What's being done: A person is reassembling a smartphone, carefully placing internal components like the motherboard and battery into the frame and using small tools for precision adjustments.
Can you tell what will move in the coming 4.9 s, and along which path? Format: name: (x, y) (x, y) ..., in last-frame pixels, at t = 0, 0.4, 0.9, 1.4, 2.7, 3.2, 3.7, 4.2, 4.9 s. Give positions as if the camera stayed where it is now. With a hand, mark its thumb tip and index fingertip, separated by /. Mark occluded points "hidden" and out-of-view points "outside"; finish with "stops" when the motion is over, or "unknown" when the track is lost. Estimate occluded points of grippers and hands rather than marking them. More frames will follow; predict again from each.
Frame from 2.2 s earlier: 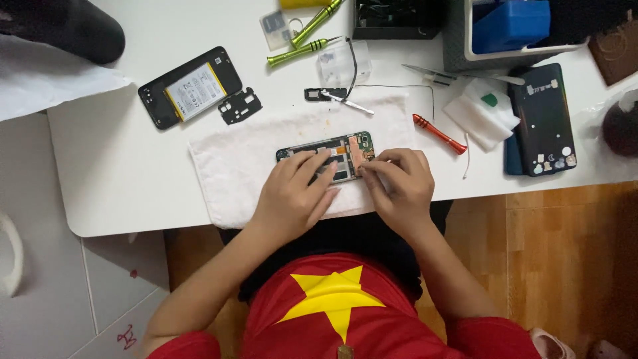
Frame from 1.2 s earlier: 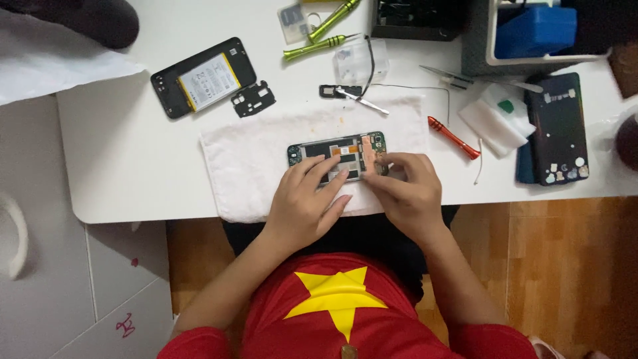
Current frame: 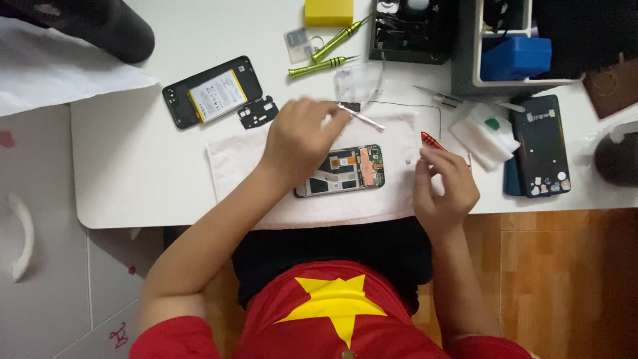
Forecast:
long black flex cable: (373, 94) (335, 179) (331, 178) (332, 177) (351, 178) (342, 177) (333, 175) (324, 174) (327, 173)
left hand: (345, 114)/(342, 114) (321, 199)/(325, 188) (304, 187)/(306, 178) (307, 180)/(308, 168) (347, 186)/(357, 172) (345, 180)/(359, 172) (350, 182)/(361, 180) (346, 200)/(355, 186) (345, 210)/(353, 187)
right hand: (424, 157)/(422, 148) (364, 178)/(362, 163) (366, 176)/(362, 171) (361, 173)/(359, 169) (389, 164)/(382, 161) (388, 163)/(382, 162) (372, 175)/(365, 172) (370, 178)/(365, 176) (365, 176)/(370, 181)

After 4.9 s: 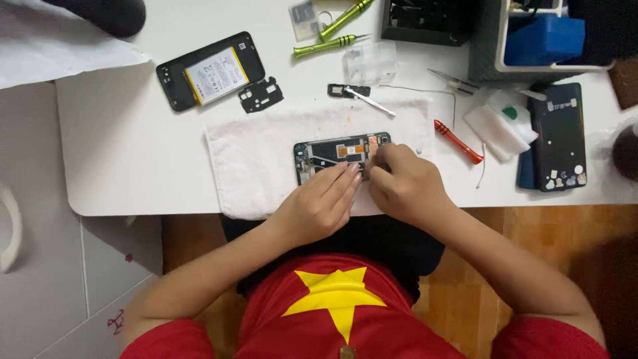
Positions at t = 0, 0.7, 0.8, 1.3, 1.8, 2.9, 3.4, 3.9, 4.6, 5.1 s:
left hand: (353, 202)/(361, 178) (306, 188)/(306, 171) (305, 188)/(304, 171) (303, 185)/(302, 172) (300, 186)/(302, 172) (303, 187)/(303, 172) (301, 186)/(302, 172) (302, 185)/(302, 175) (306, 187)/(305, 175) (309, 186)/(308, 173)
right hand: (374, 166)/(378, 172) (329, 182)/(308, 163) (323, 179)/(304, 159) (305, 182)/(311, 173) (311, 178)/(314, 172) (312, 165)/(306, 158) (315, 162)/(307, 160) (314, 170)/(322, 171) (430, 142)/(424, 134) (426, 142)/(424, 145)

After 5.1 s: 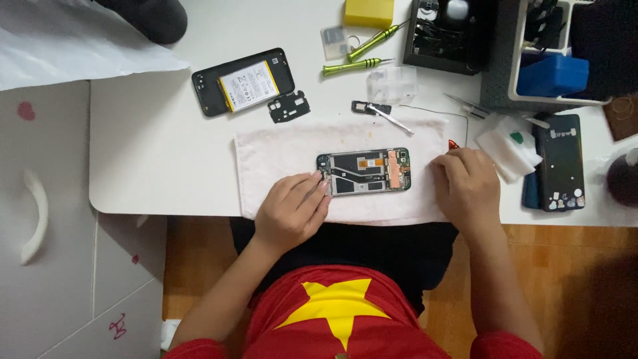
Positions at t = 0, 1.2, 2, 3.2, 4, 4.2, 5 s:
tiny silver metal bracket: hidden (382, 200) (392, 183) (403, 177) (402, 185) (394, 185) hidden
left hand: (330, 195)/(331, 182) (382, 208)/(382, 205) (384, 182)/(380, 184) (382, 181)/(380, 180) (399, 186)/(402, 184) (393, 189)/(396, 184) (381, 184)/(377, 185)
right hand: (439, 160)/(437, 162) (386, 203)/(385, 198) (401, 187)/(398, 181) (413, 182)/(408, 178) (404, 185)/(398, 188) (400, 188)/(394, 191) (395, 190)/(398, 160)

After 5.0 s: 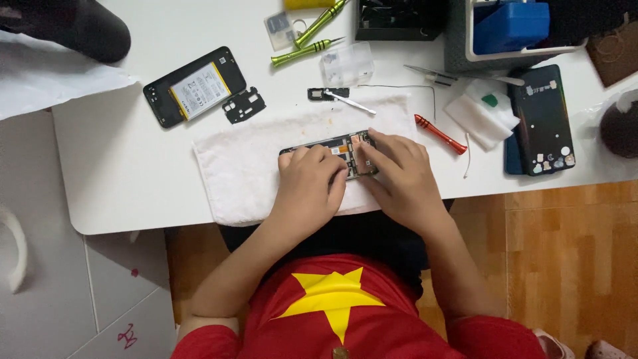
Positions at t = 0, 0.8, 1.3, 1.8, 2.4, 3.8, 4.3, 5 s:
white phone battery with yellow edges: (199, 91) (199, 91) (199, 91) (199, 91) (199, 91) (199, 91) (207, 95) (182, 85)
left hand: (343, 171)/(343, 171) (348, 168)/(341, 177) (349, 170)/(341, 176) (348, 170)/(343, 174) (350, 177)/(345, 173) (252, 147)/(248, 127) (196, 106)/(200, 82) (161, 78)/(175, 78)
right hand: (365, 175)/(359, 143) (362, 175)/(364, 156) (372, 176)/(361, 167) (370, 181)/(357, 174) (358, 179)/(361, 175) (363, 174)/(363, 175) (381, 161)/(374, 164) (387, 153)/(377, 147)

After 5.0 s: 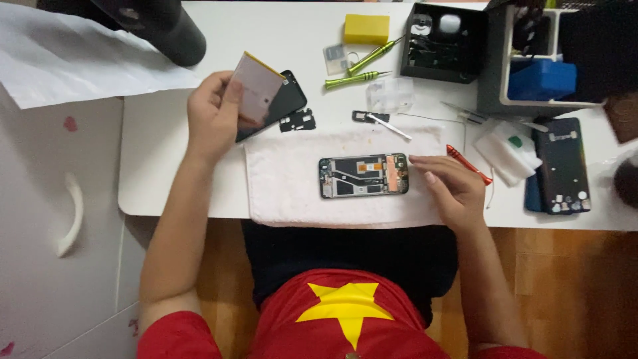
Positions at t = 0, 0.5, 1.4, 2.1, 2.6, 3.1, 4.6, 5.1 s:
white phone battery with yellow edges: (254, 90) (350, 143) (356, 158) (350, 177) (359, 175) stops
left hand: (240, 81)/(249, 83) (326, 151)/(338, 132) (350, 182)/(341, 156) (356, 197)/(346, 152) (370, 193)/(354, 147) (371, 193)/(354, 146) (387, 223)/(372, 171) (391, 229)/(374, 169)
right hand: (423, 171)/(413, 166) (353, 190)/(356, 164) (355, 189)/(373, 161) (382, 200)/(394, 153) (381, 201)/(390, 157) (380, 200)/(390, 159) (381, 194)/(394, 152) (381, 192)/(394, 154)

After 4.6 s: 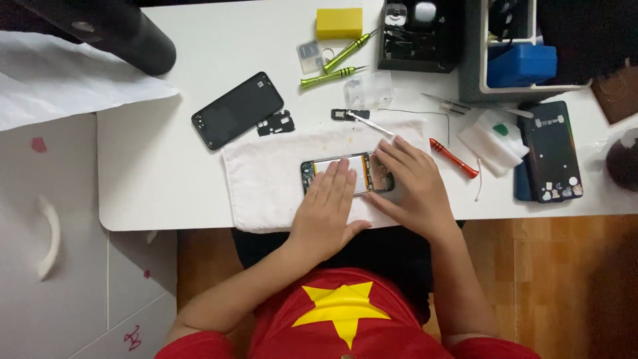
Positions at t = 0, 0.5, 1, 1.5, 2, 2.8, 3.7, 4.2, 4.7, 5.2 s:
black motherboard cover plate: (275, 123) (275, 123) (275, 123) (281, 123) (310, 129) (382, 140) (376, 172) (374, 172) (387, 174) (377, 162)
silver metal tweezers: (371, 125) (371, 125) (371, 125) (377, 130) (403, 115) hidden (403, 124) stops
left hand: (372, 225)/(354, 172) (377, 230)/(356, 170) (353, 212)/(347, 173) (284, 129)/(282, 110) (322, 131)/(316, 116) (368, 146)/(374, 131) (354, 130)/(357, 115) (352, 128)/(357, 115) (352, 128)/(355, 116) (364, 147)/(371, 133)
right hand: (365, 195)/(374, 151) (366, 193)/(375, 153) (363, 195)/(372, 154) (395, 138)/(394, 132) (427, 114)/(424, 115) (397, 137)/(396, 120) (381, 155)/(377, 148) (380, 161)/(378, 140) (392, 165)/(401, 158) (390, 166)/(396, 154)

